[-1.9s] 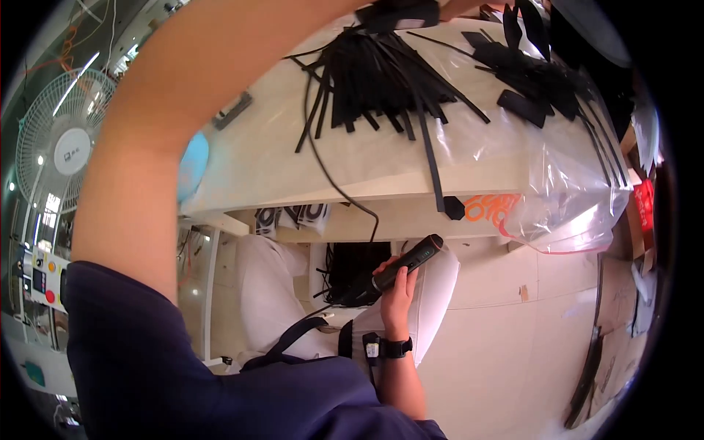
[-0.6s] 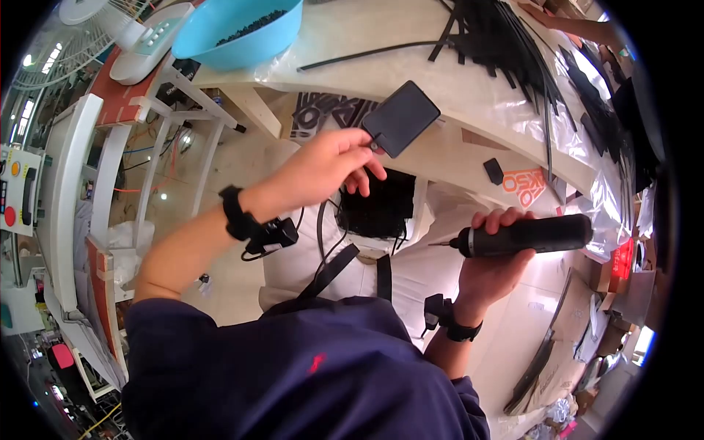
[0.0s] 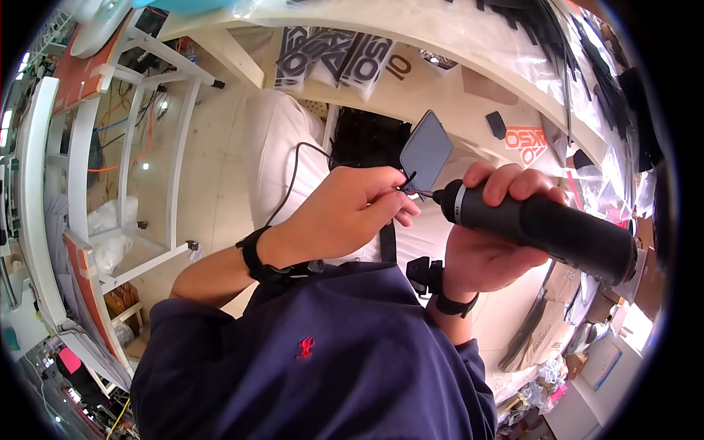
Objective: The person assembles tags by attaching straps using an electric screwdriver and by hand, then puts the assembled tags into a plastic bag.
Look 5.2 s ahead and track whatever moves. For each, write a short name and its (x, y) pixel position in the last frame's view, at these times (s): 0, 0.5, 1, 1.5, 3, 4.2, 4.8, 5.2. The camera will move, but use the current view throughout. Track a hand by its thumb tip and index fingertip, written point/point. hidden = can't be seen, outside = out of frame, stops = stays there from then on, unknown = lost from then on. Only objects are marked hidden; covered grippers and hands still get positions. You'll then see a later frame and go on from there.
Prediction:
black electric screwdriver: (533, 227) (524, 248) (516, 254) (513, 195) (559, 248) (574, 246) (562, 250) (554, 254)
black tag with strap: (426, 152) (436, 154) (441, 162) (436, 166) hidden hidden hidden hidden
black tag with strap: outside outside outside outside (510, 118) (494, 142) (502, 140) (499, 150)
left hand: (401, 196)/(406, 197) (401, 198)/(403, 207) (404, 199)/(397, 210) (402, 193)/(402, 203) (472, 150)/(476, 147) (464, 186)/(465, 179) (464, 179)/(459, 179) (457, 181)/(456, 183)
right hand: (546, 283)/(568, 187) (515, 300)/(549, 203) (498, 296)/(534, 206) (501, 216)/(494, 164) (565, 266)/(569, 222) (575, 280)/(590, 217) (551, 273)/(572, 215) (537, 274)/(560, 223)

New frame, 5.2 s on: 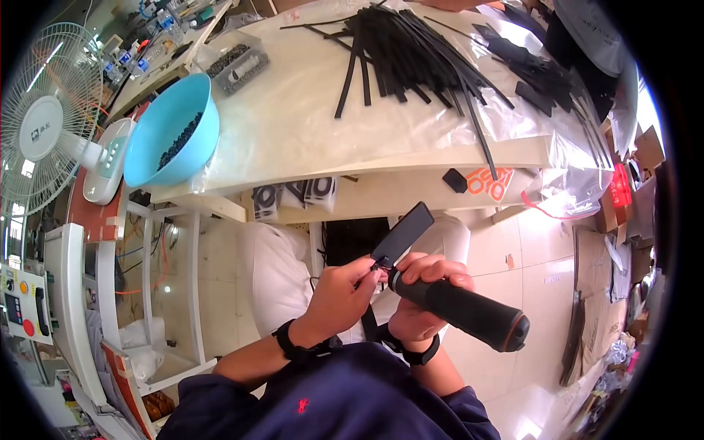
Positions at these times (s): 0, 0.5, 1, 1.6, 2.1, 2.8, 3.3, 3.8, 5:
black electric screwdriver: (456, 307) (446, 276) (448, 231) (452, 225) (452, 227) (445, 230) (501, 254) (513, 284) (465, 278)
black tag with strap: hidden hidden hidden hidden hidden (449, 102) (386, 189) (419, 223) (397, 227)
left hand: (377, 273)/(382, 273) (373, 273)/(372, 274) (446, 225)/(451, 214) (510, 56)/(511, 57) (513, 44)/(511, 45) (392, 116)/(407, 107) (360, 226)/(375, 221) (402, 263)/(410, 251) (381, 265)/(382, 255)
right hand: (437, 331)/(461, 276) (431, 301)/(439, 256) (442, 233)/(443, 222) (446, 228)/(444, 220) (448, 229)/(446, 222) (444, 231)/(439, 224) (510, 264)/(504, 234) (519, 317)/(530, 249) (448, 292)/(457, 250)

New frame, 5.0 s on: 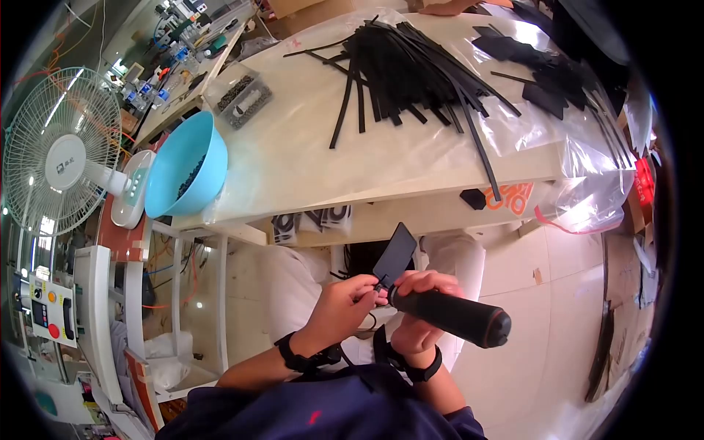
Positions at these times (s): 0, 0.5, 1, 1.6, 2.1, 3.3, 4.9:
black electric screwdriver: (449, 313) (433, 302) (421, 309) (419, 311) (417, 315) (449, 257) (448, 252)
black tag with strap: (395, 255) (387, 268) (381, 278) (382, 280) (383, 292) hidden hidden
left hand: (377, 293)/(380, 284) (366, 296)/(369, 291) (362, 305)/(365, 301) (360, 305)/(367, 302) (358, 306)/(367, 304) (386, 273)/(392, 258) (545, 49)/(540, 46)
right hand: (427, 329)/(443, 284) (417, 323)/(420, 274) (415, 333)/(423, 277) (417, 336)/(421, 283) (416, 344)/(417, 290) (447, 261)/(443, 250) (449, 253)/(441, 245)

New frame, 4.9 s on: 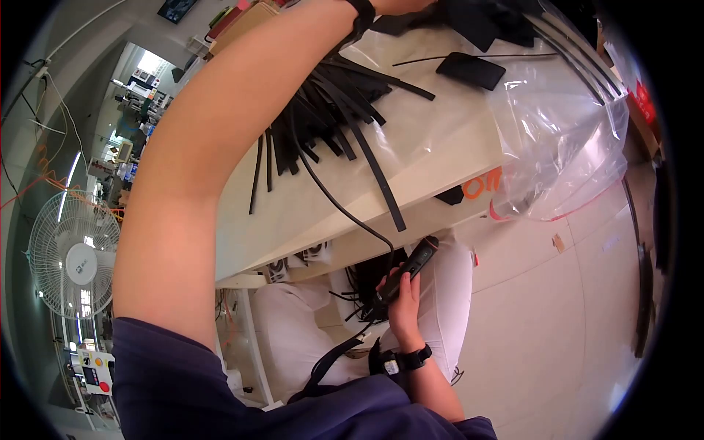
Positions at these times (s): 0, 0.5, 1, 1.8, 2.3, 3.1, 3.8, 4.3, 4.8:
black electric screwdriver: (408, 269) (409, 268) (415, 271) (378, 368) (372, 380) (363, 377) (348, 389) (346, 387) (344, 382)
left hand: outside outside (288, 330)/(294, 332) (307, 354)/(317, 347) (312, 353)/(322, 345) (314, 350)/(323, 339) (307, 351)/(316, 346) (311, 352)/(318, 348) (313, 351)/(318, 350)
right hand: (407, 272)/(401, 264) (402, 276)/(396, 268) (399, 286)/(391, 276) (325, 416)/(333, 357) (310, 420)/(331, 358) (309, 415)/(324, 356) (298, 416)/(305, 367) (296, 413)/(303, 366) (292, 407)/(299, 360)

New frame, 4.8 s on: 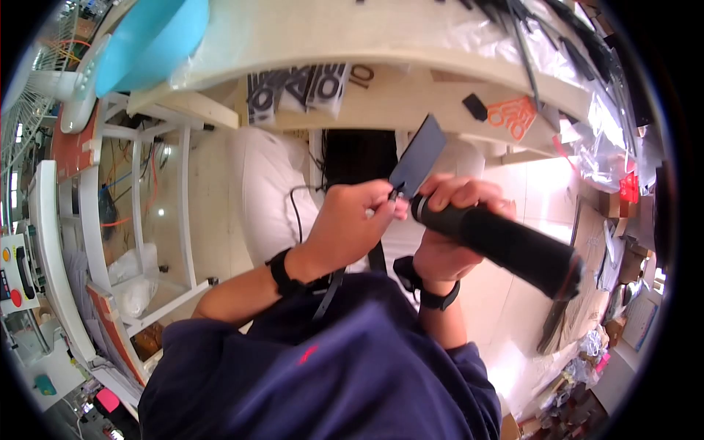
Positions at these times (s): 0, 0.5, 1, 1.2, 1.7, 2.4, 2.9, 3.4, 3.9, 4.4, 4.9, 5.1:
black electric screwdriver: (495, 242) (480, 179) (404, 136) (357, 133) outside outside outside outside hidden hidden hidden hidden
black tag with strap: (418, 156) (396, 160) hidden hidden hidden hidden hidden hidden hidden hidden hidden hidden
black rectangular tag: (579, 59) (579, 59) (579, 59) (579, 59) (579, 59) (572, 46) (519, 59) (340, 201) (349, 216) (335, 224) (321, 232) (326, 234)
black strap: (586, 42) (586, 42) (586, 42) (586, 42) (586, 42) (553, 30) (579, 17) (415, 127) (391, 176) (394, 194) (406, 234) (407, 232)
left hand: (395, 204)/(394, 205) (382, 193)/(383, 193) (402, 151)/(399, 110) (374, 142)/(362, 109) outside outside (474, 99)/(473, 61) (320, 191)/(328, 189) (334, 210)/(337, 204) (309, 215)/(320, 208) (324, 257)/(313, 228) (328, 259)/(327, 229)
right hand: (479, 278)/(491, 199) (483, 197)/(477, 151) (392, 169)/(403, 129) (349, 186)/(357, 139) (429, 146)/(429, 114) (575, 53)/(577, 45) (553, 52)/(546, 56) (416, 135)/(395, 120) (396, 183)/(375, 189) (392, 192)/(380, 195) (354, 254)/(358, 239) (353, 253)/(357, 237)

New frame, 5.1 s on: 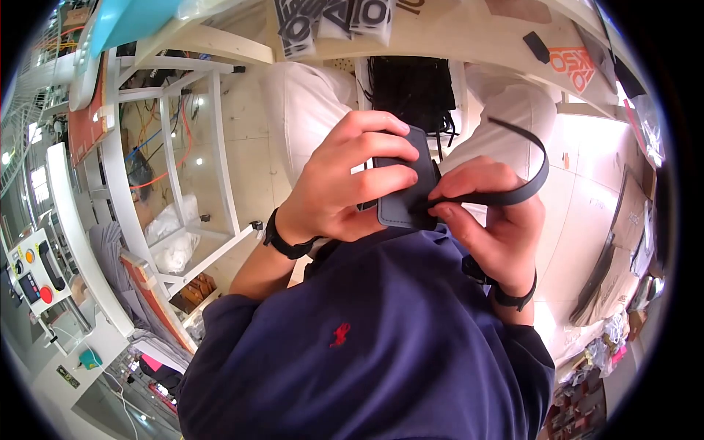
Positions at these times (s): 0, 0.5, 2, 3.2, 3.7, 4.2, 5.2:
black rectangular tag: (405, 179) (402, 176) (427, 151) (418, 146) (417, 140) (405, 132) (394, 140)
black strap: (528, 191) (507, 175) (465, 132) (467, 130) (455, 111) (441, 92) (422, 91)
left hand: (408, 213)/(409, 173) (400, 195)/(404, 169) (437, 178)/(433, 97) (432, 173)/(433, 92) (410, 148)/(427, 103) (406, 141)/(414, 122) (408, 129)/(413, 127)
right hand: (439, 206)/(450, 188) (432, 195)/(434, 178) (444, 145)/(438, 139) (443, 146)/(438, 134) (440, 134)/(435, 117) (441, 115)/(418, 112) (430, 111)/(426, 120)

